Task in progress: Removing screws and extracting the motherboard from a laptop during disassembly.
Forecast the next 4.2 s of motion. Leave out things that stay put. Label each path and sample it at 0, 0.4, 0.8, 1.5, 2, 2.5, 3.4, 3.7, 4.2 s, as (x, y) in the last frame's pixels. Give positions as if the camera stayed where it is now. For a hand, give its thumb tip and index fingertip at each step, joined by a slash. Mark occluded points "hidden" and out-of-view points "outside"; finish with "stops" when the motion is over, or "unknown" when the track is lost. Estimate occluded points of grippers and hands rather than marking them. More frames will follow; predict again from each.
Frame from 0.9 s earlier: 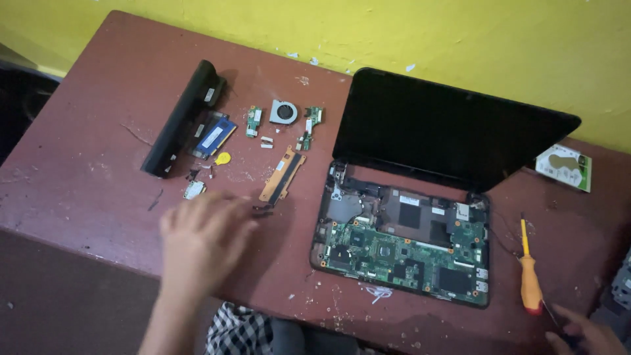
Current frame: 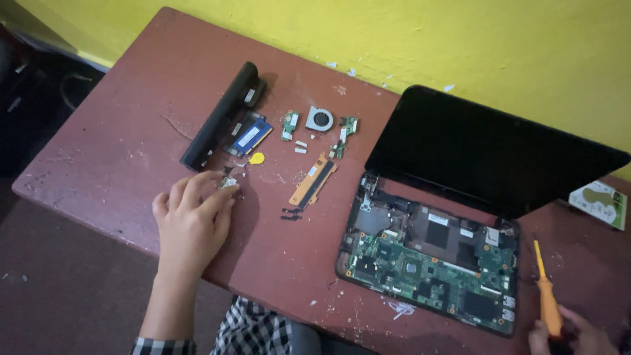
orange and yellow screwdriver: (546, 293) (544, 290) (546, 294) (547, 290) (550, 292) (553, 295) outside outside outside
tiny screw: hidden hidden hidden hidden hidden hidden (422, 313) (421, 329) (415, 314)
left hand: (226, 198)/(234, 188) (233, 188)/(235, 189) (238, 186)/(239, 187) (226, 183)/(236, 184) (230, 181)/(235, 178) (235, 176)/(230, 176) (406, 304)/(423, 311) (420, 331)/(414, 318) (413, 315)/(405, 314)
right hand: (531, 321)/(558, 305) (530, 320)/(554, 308) (552, 326)/(570, 310) (551, 325)/(574, 309) (554, 324)/(575, 313) (558, 326)/(579, 316) outside outside outside

